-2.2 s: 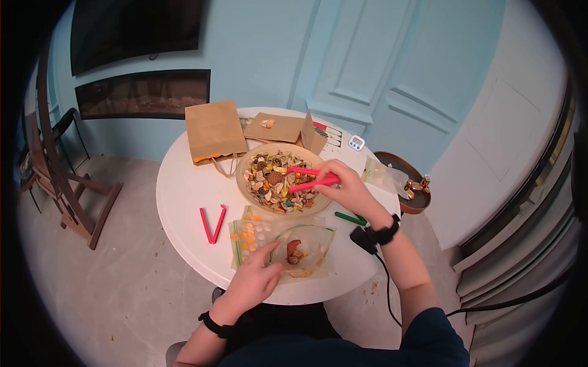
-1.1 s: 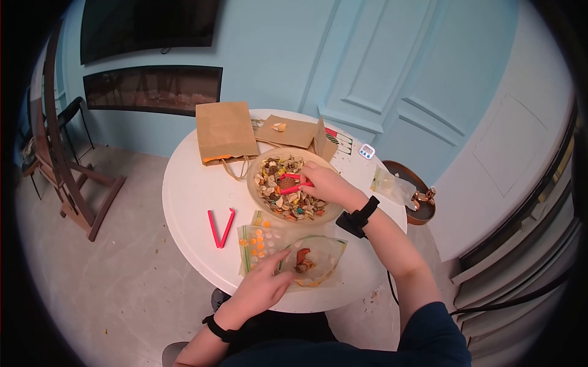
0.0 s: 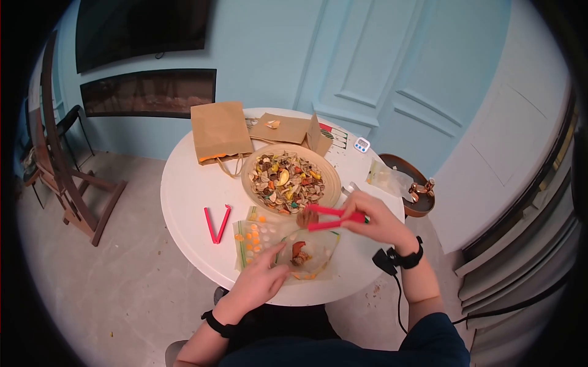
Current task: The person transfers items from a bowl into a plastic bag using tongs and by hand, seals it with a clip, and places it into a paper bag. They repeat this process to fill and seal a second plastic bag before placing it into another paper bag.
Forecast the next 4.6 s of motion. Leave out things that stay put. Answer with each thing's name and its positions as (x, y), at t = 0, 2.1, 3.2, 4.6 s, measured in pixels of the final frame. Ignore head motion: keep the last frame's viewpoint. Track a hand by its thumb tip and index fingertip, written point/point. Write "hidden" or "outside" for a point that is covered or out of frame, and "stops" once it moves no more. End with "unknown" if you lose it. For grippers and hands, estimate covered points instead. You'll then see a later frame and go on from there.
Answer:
red sealing clip: (333, 218) (325, 191) (332, 220) (319, 237)
brown pine cone: (306, 218) (292, 259) stops
pale dried petal: hidden (303, 196) (298, 230) hidden
left hand: (286, 276)/(288, 272) (285, 277)/(289, 272) (294, 245)/(293, 235) (303, 242)/(300, 231)
right hand: (342, 225)/(347, 218) (332, 193)/(333, 188) (347, 224)/(346, 216) (333, 242)/(333, 234)

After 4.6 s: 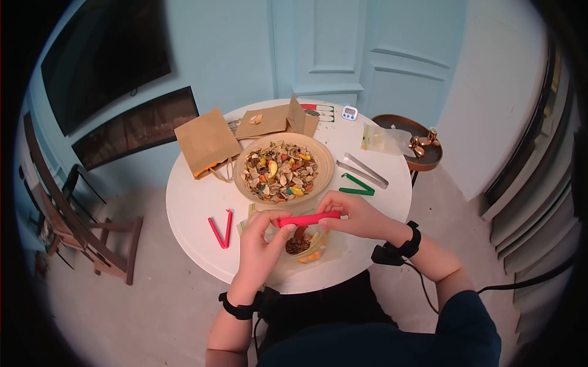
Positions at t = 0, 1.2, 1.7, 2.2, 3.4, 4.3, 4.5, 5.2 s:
red sealing clip: (308, 219) (321, 154) (314, 156) (332, 193) (318, 242) (355, 172) (353, 166) (348, 152)
green sealing clip: (356, 186) (356, 186) (356, 186) (356, 186) (356, 186) (359, 186) (351, 184) (232, 179)
small yellow dried piece: hidden (303, 156) (303, 155) (300, 198) hidden hidden hidden hidden
left hand: (293, 228)/(288, 218) (272, 236)/(275, 230) (270, 236)/(273, 232) (271, 235)/(275, 232) (296, 255)/(294, 240) (287, 248)/(292, 246) (297, 244)/(301, 241) (227, 175)/(233, 170)
right hand: (323, 221)/(322, 213) (329, 159)/(327, 154) (326, 164)/(321, 158) (346, 196)/(334, 189) (331, 245)/(323, 233) (358, 185)/(358, 190) (351, 184)/(350, 191) (344, 148)/(332, 163)

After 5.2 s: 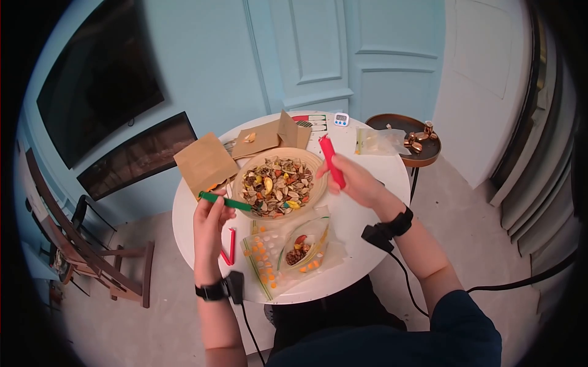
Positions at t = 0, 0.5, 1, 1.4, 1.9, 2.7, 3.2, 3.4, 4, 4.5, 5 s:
red sealing clip: (332, 162) (317, 165) (312, 173) (312, 182) (311, 186) (311, 184) (312, 180) (313, 179) (314, 177) (316, 170) (318, 219)
green sealing clip: (225, 201) (245, 185) (252, 179) (257, 182) (262, 188) (262, 182) (260, 180) (263, 182) (269, 196) (282, 236) (254, 253)
yellow dried fruit slice: (267, 184) (267, 184) (267, 184) (267, 184) (267, 184) (267, 184) (267, 184) (269, 185) (281, 200) (301, 241) (294, 240)
left hand: (221, 198)/(226, 192) (239, 182)/(240, 178) (249, 187)/(251, 185) (256, 192)/(256, 179) (257, 194)/(248, 194) (262, 191)/(257, 181) (260, 185)/(253, 175) (262, 186)/(255, 178) (267, 201)/(264, 198) (281, 245)/(277, 236) (260, 264)/(251, 253)
right hand: (327, 160)/(318, 175) (315, 160)/(308, 162) (314, 177)/(317, 171) (314, 189)/(317, 181) (314, 195)/(317, 188) (314, 190)/(314, 183) (315, 187)/(314, 179) (316, 186)/(315, 179) (316, 183)/(316, 176) (316, 177)/(316, 170) (329, 224)/(323, 215)

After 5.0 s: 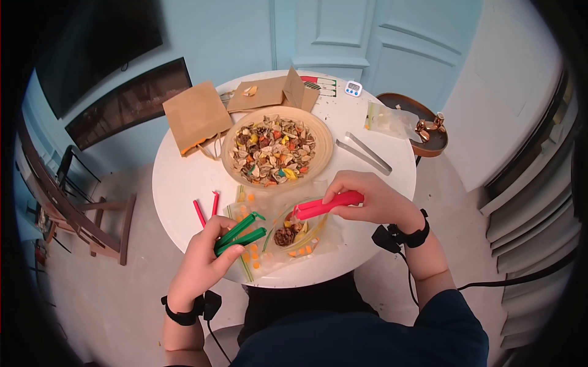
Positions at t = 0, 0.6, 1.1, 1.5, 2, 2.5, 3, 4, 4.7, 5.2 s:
red sealing clip: (327, 205) (326, 202) (220, 221) (190, 206) (205, 172) (188, 174) stops
green sealing clip: (240, 234) (240, 249) (208, 231) (188, 212) (206, 185) (190, 193) stops
metal tongs: (365, 153) (365, 153) (365, 153) (365, 153) (360, 149) (357, 149) (364, 134) (329, 145) (328, 152) (323, 195)
clear zip bag with green seal: (296, 229) (296, 229) (296, 229) (296, 229) (296, 229) (296, 229) (295, 226) (294, 220) (289, 213) (286, 213)
left hand: (247, 249)/(236, 232) (243, 257)/(239, 244) (223, 221)/(232, 211) (197, 218)/(184, 213) (210, 196)/(197, 170) (264, 257)/(257, 202) (260, 249)/(270, 239) (265, 203)/(270, 202) (263, 208)/(275, 204) (268, 202)/(279, 195)
right hand: (337, 210)/(330, 199) (334, 209)/(332, 199) (246, 252)/(238, 227) (323, 205)/(314, 182) (369, 169)/(374, 155) (368, 163)/(373, 155) (372, 157)/(373, 159) (341, 160)/(345, 147) (341, 156)/(342, 147) (347, 192)/(342, 180)

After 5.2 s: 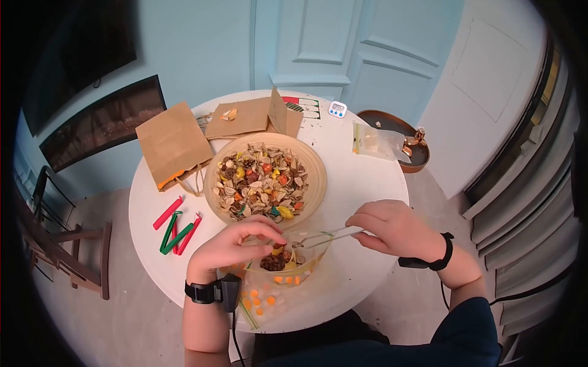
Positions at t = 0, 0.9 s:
metal tongs: (329, 236) (333, 190)
right hand: (360, 234)/(355, 223) (346, 204)/(351, 192)

